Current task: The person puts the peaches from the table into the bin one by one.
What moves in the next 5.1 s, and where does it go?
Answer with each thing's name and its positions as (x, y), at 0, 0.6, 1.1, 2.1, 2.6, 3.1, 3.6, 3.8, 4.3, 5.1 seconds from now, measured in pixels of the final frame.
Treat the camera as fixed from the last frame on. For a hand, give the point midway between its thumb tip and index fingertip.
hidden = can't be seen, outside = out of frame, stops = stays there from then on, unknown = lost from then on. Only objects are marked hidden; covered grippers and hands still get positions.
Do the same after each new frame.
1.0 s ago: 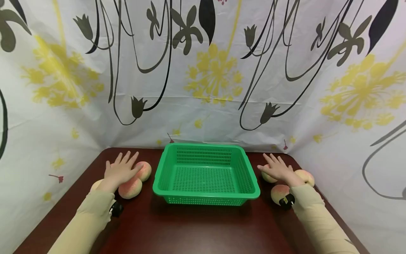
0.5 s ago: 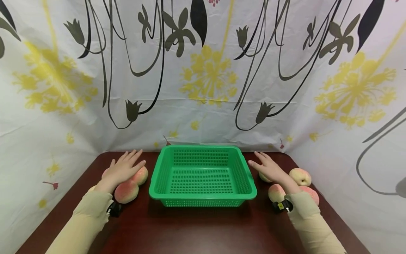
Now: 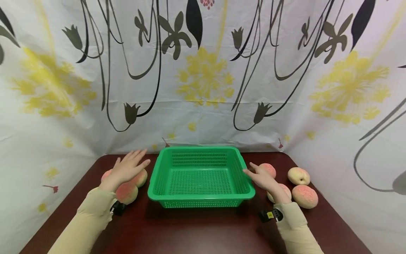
pink and yellow peach: (112, 179) (112, 179) (112, 179) (112, 179) (115, 177) (115, 177) (113, 177) (112, 174) (110, 169) (118, 160)
left hand: (152, 155) (140, 152) (127, 164) (123, 174) (121, 175) (120, 176) (119, 174) (118, 172) (115, 168) (123, 158)

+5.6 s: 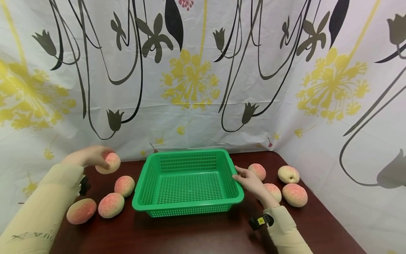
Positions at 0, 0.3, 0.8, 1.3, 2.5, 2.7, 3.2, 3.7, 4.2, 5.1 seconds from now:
pink and yellow peach: (108, 162) (112, 161) (122, 157) (128, 154) (153, 152) (156, 153) (167, 158) (176, 164) (191, 167) (207, 170)
left hand: (115, 161) (119, 159) (129, 156) (136, 153) (159, 151) (162, 152) (174, 157) (184, 162) (199, 168) (216, 171)

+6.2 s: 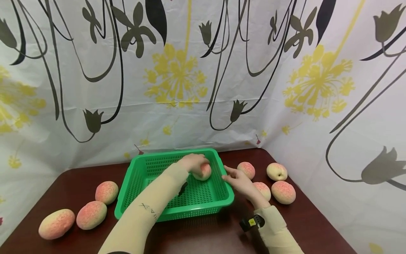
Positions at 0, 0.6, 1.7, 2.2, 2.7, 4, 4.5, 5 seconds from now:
pink and yellow peach: (107, 193) (107, 193) (107, 193) (107, 193) (105, 193) (104, 188) (96, 183) (92, 175)
left hand: (211, 169) (210, 167) (122, 172) (116, 186) (114, 190) (114, 187) (107, 182) (104, 174)

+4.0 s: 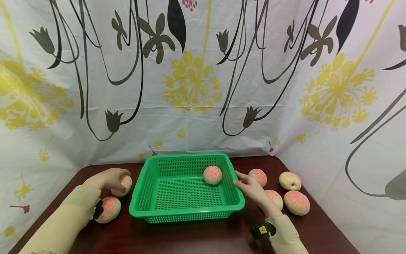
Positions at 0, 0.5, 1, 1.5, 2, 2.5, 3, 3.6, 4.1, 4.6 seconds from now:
pink and yellow peach: (121, 185) (114, 179) (111, 171) (116, 167) (125, 162) (145, 157) (159, 161) (172, 168) (181, 170) (185, 171)
left hand: (130, 184) (125, 179) (123, 172) (127, 165) (136, 161) (155, 157) (169, 161) (183, 169) (192, 170) (196, 171)

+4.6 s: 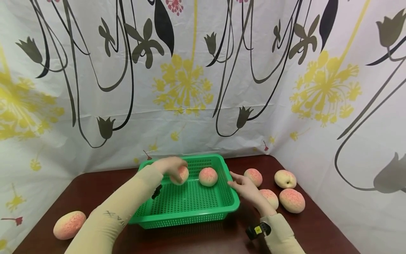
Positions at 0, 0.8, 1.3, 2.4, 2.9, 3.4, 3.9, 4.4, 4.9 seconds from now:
pink and yellow peach: (179, 174) (188, 177) stops
left hand: (190, 174) (198, 178) (200, 180) (199, 175) (173, 163) (110, 181) (77, 213) (81, 217) (82, 218)

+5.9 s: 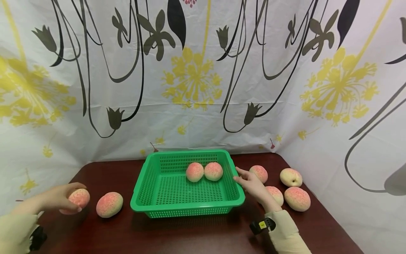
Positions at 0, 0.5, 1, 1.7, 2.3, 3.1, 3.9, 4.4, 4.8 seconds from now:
pink and yellow peach: (75, 201) (80, 189) (94, 176) (111, 168) (127, 160) (148, 157) (168, 165) (175, 170) (176, 171)
left hand: (87, 198) (92, 187) (106, 176) (122, 167) (137, 160) (158, 159) (177, 166) (184, 172) (186, 174)

